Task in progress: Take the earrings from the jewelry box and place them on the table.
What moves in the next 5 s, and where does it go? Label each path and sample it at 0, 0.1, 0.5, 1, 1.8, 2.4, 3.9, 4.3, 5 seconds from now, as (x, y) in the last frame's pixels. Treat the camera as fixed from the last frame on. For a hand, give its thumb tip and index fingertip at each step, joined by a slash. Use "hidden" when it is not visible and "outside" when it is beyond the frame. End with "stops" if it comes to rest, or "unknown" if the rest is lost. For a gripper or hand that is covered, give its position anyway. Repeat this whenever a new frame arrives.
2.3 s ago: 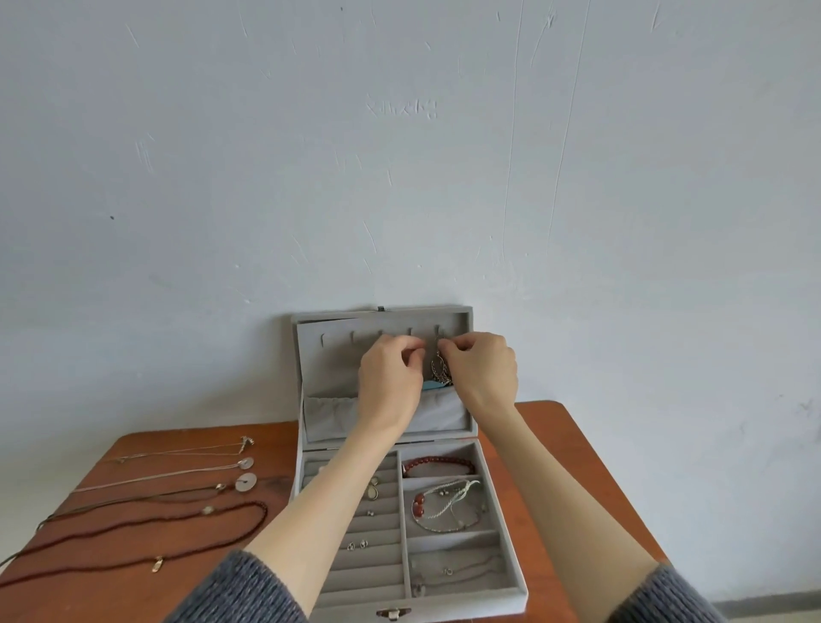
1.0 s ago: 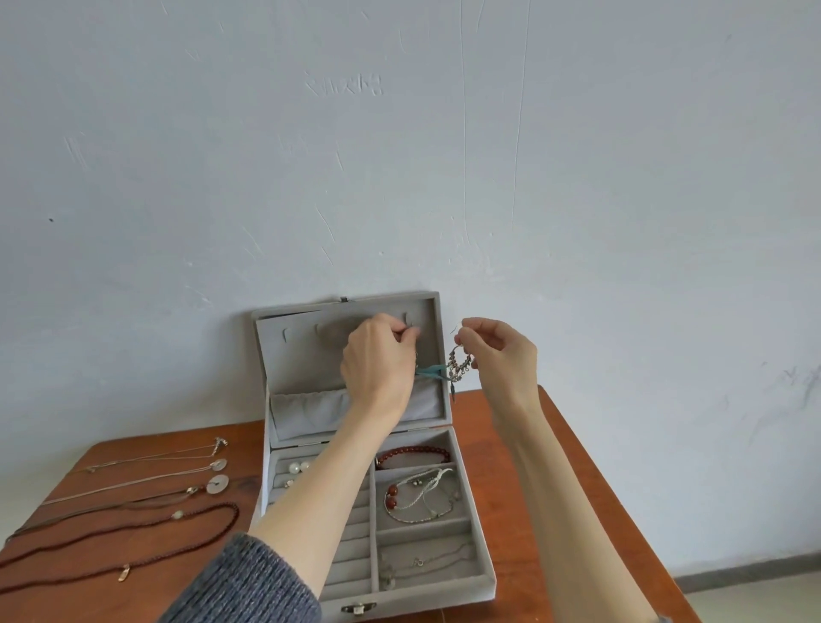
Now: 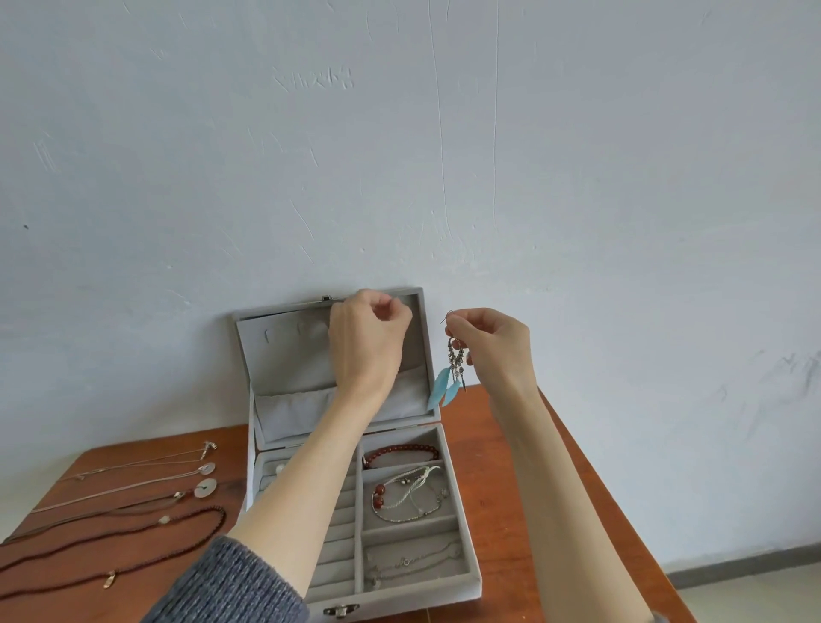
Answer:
turquoise feather earring: (450, 378) (448, 378) (341, 414) outside outside outside outside stops
turquoise feather earring: hidden (398, 338) (332, 387) (121, 552) outside outside outside stops
left hand: (395, 301)/(398, 309) (390, 295)/(395, 298) (317, 334)/(313, 304) (106, 429)/(115, 441) outside outside (272, 470)/(274, 442) (284, 458)/(288, 444) (124, 568)/(127, 563)
right hand: (451, 320)/(445, 321) (446, 317)/(440, 320) (362, 347)/(360, 358) (195, 452)/(202, 461) outside (6, 602)/(17, 612) (296, 459)/(295, 445) (293, 457)/(296, 451) (151, 558)/(151, 556)

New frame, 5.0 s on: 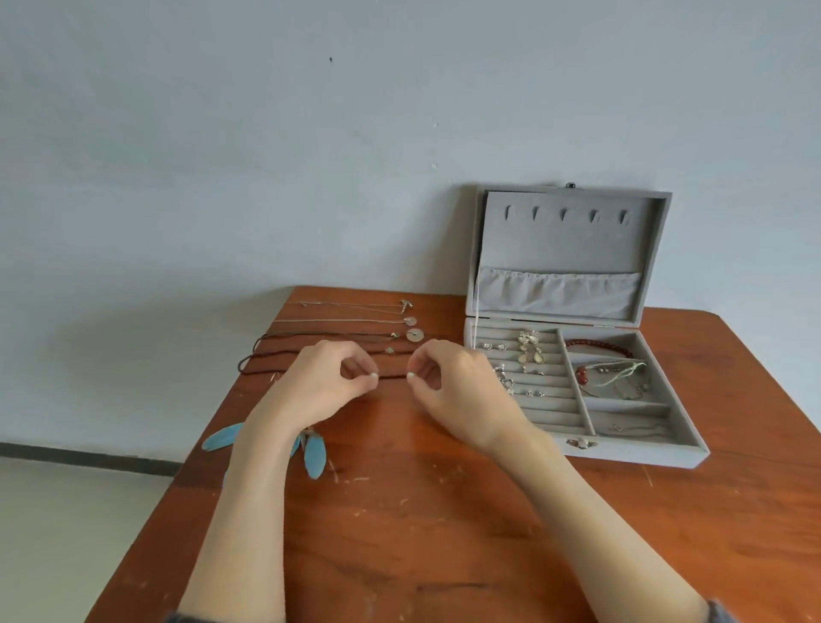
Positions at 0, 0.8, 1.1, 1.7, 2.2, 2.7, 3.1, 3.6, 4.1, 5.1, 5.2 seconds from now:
gold cluster stud earring: (523, 338) (523, 338) (523, 338) (523, 338) (523, 338) (520, 337) (520, 338) (478, 323) (408, 395) (421, 395) (416, 394)
gold cluster stud earring: (534, 339) (534, 339) (534, 339) (534, 339) (534, 339) (527, 337) (528, 340) (510, 346) (434, 396) (432, 392) (431, 389)
left hand: (380, 374)/(381, 371) (372, 399)/(375, 389) (373, 395)/(378, 381) (512, 323)/(521, 317) (520, 326)/(521, 316) (528, 330)/(522, 321) (523, 328)/(523, 324) (480, 326)/(487, 319) (418, 383)/(421, 386) (429, 370)/(431, 370) (423, 365)/(427, 366)
right hand: (410, 370)/(407, 370) (384, 387)/(377, 384) (382, 389)/(377, 378) (556, 331)/(546, 329) (535, 334)/(524, 321) (533, 333)/(527, 332) (526, 336)/(530, 339) (512, 337)/(512, 343) (430, 378)/(428, 382) (433, 372)/(432, 368) (435, 372)/(432, 368)

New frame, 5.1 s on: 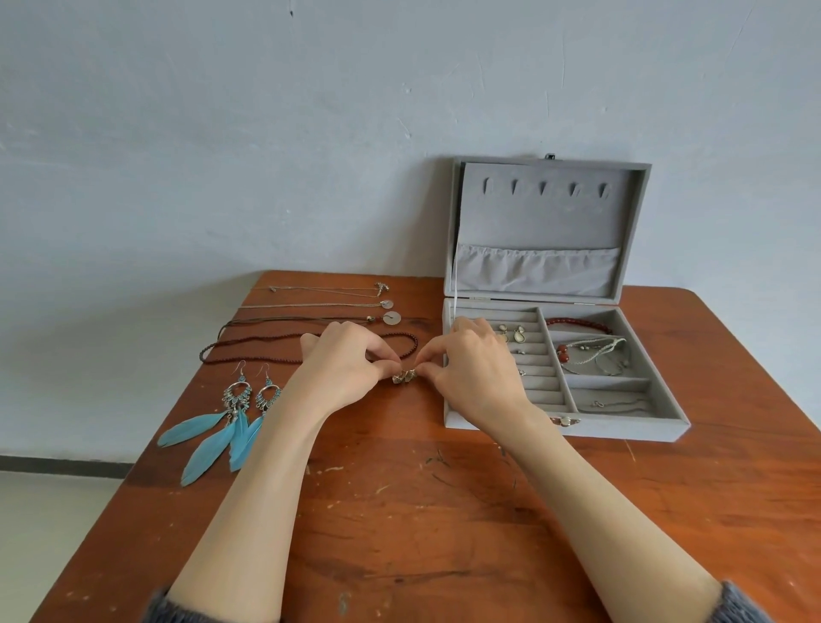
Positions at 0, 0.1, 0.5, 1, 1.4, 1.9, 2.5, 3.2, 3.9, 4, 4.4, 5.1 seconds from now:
silver crystal stud earring: (460, 327) (460, 327) (460, 327) (460, 327) (459, 327) (462, 328) (453, 314) (331, 401) (339, 403) (339, 401) (338, 401) (328, 401)
silver crystal stud earring: (475, 328) (475, 328) (475, 328) (475, 328) (475, 327) (470, 328) (467, 322) (348, 404) stops
left hand: (405, 352)/(407, 353) (399, 348)/(403, 349) (442, 334)/(453, 325) (460, 309)/(463, 293) (464, 319)/(460, 308) (462, 318)/(459, 310) (452, 308)/(454, 307) (329, 388)/(339, 386) (338, 385)/(338, 384) (336, 385)/(338, 386) (334, 384)/(338, 380) (475, 323)/(478, 307)
right hand: (410, 355)/(408, 351) (412, 355)/(408, 351) (506, 305)/(495, 305) (485, 319)/(470, 308) (482, 319)/(475, 316) (475, 319)/(467, 310) (468, 324)/(466, 323) (351, 397)/(335, 403) (343, 396)/(341, 398) (344, 392)/(340, 393) (347, 391)/(340, 389) (537, 327)/(525, 326)

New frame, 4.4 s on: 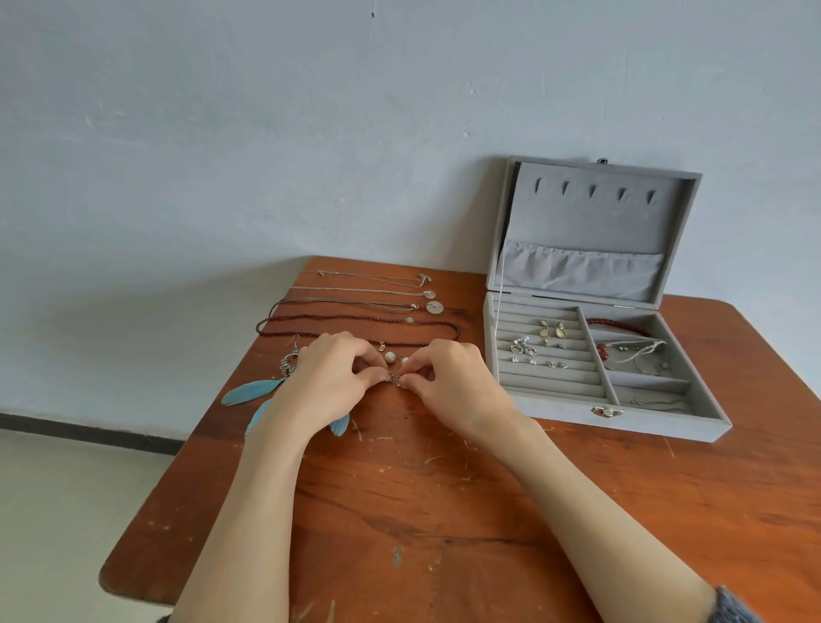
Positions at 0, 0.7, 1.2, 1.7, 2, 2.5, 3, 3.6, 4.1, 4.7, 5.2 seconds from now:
gold teardrop earring: (544, 330) (544, 330) (549, 329) (553, 329) (553, 332) (540, 339) (443, 415) (436, 392) (439, 381) hidden hidden
gold teardrop earring: (559, 331) (559, 331) (559, 331) (559, 330) (560, 335) (572, 335) (483, 430) (460, 393) (458, 384) hidden hidden
left hand: (390, 361)/(391, 359) (531, 314)/(532, 299) (552, 316)/(553, 304) (553, 317)/(551, 318) (559, 313)/(559, 316) (542, 321)/(552, 322) (443, 391)/(456, 389) (439, 364)/(446, 367) (446, 341)/(451, 334) (526, 331)/(527, 314) (525, 328)/(521, 322)
right hand: (403, 368)/(394, 367) (589, 323)/(576, 321) (561, 324)/(544, 307) (560, 325)/(555, 319) (564, 325)/(554, 324) (583, 321)/(568, 321) (485, 396)/(475, 402) (462, 363)/(449, 365) (464, 350)/(453, 347) (550, 333)/(536, 328) (535, 328)/(515, 320)

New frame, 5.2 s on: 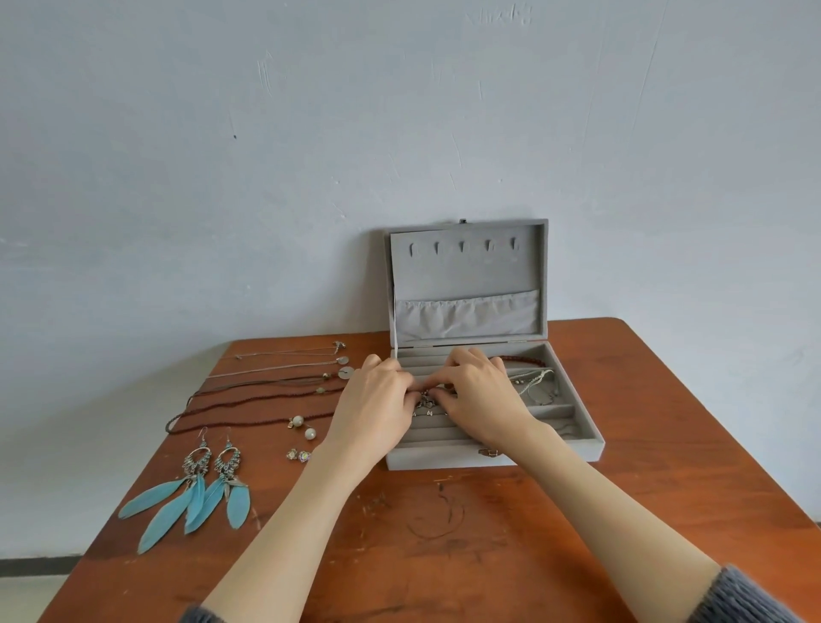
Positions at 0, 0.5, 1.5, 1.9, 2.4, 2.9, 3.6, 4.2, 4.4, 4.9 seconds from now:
silver ring drop earring: (419, 403) (420, 395) (289, 487) (256, 527) (282, 488) (281, 481) stops
silver ring drop earring: (430, 405) (428, 398) (327, 515) (298, 538) (305, 493) (304, 485) stops
small silver stud earring: (437, 393) (437, 393) (437, 393) (437, 393) (437, 393) (437, 393) (441, 394) (445, 394) (441, 394) (369, 442)
small silver stud earring: (453, 394) (453, 394) (453, 394) (453, 394) (453, 394) (453, 394) (455, 394) (457, 394) (456, 395) (403, 435)
left hand: (419, 381)/(420, 375) (416, 384)/(418, 385) (288, 464)/(304, 469) (264, 507)/(271, 521) (283, 463)/(292, 458) (287, 435)/(298, 419) (419, 385)/(427, 371) (443, 382)/(444, 382) (438, 384)/(440, 385) (363, 434)/(376, 430)
right hand: (428, 380)/(414, 373) (428, 380)/(424, 381) (335, 489)/(324, 490) (303, 510)/(295, 513) (310, 461)/(298, 460) (330, 449)/(325, 448) (468, 383)/(457, 378) (458, 388)/(456, 391) (459, 386)/(459, 390) (407, 429)/(406, 434)

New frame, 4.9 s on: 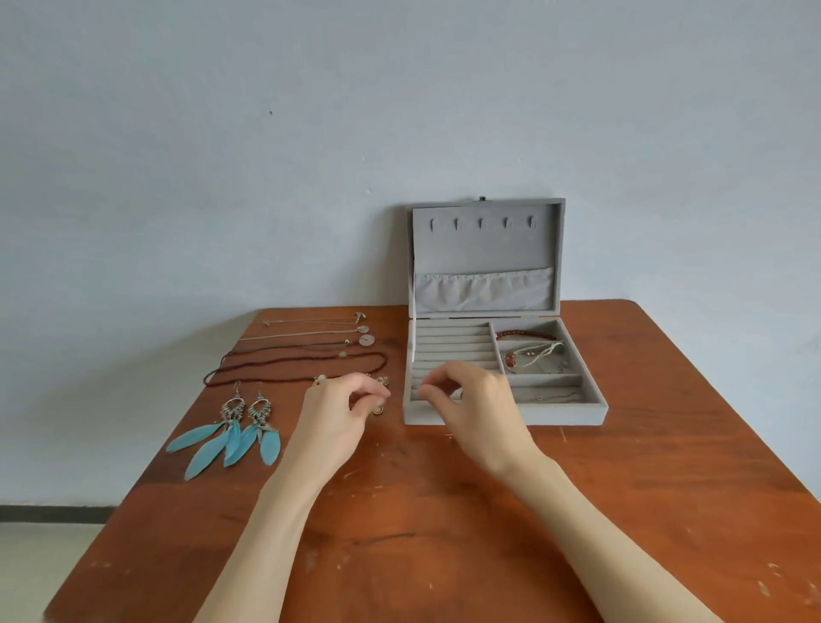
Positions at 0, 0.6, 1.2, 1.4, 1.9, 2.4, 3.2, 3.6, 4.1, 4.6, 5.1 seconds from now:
small silver stud earring: (387, 397) (362, 441) (364, 434) (363, 434) (363, 434) (363, 434) (363, 434) (363, 434) (363, 434) (363, 434) hidden
small silver stud earring: (418, 392) (371, 444) (370, 434) (373, 434) (373, 434) (373, 434) (373, 434) (373, 434) (373, 434) (373, 434) hidden
tiny pale stud earring: (426, 377) (426, 377) (426, 377) (426, 377) (426, 377) (428, 379) (371, 418) (304, 459) stops
tiny pale stud earring: (442, 376) (442, 376) (442, 376) (442, 376) (442, 376) (441, 380) (399, 419) (330, 463) (318, 459) stops
left hand: (382, 390)/(393, 387) (358, 420)/(365, 420) (363, 412)/(367, 405) (368, 403)/(372, 390) (429, 365)/(432, 344) (432, 364)/(433, 356) (369, 407)/(377, 403) (300, 444)/(307, 439) (302, 443)/(314, 438) (346, 412)/(357, 401) (457, 367)/(458, 345)
right hand: (423, 386)/(421, 391) (371, 430)/(364, 432) (373, 418)/(375, 418) (393, 399)/(392, 391) (448, 359)/(442, 344) (444, 364)/(439, 361) (398, 406)/(398, 404) (329, 449)/(328, 444) (317, 448)/(316, 445) (384, 409)/(383, 407) (485, 375)/(479, 359)

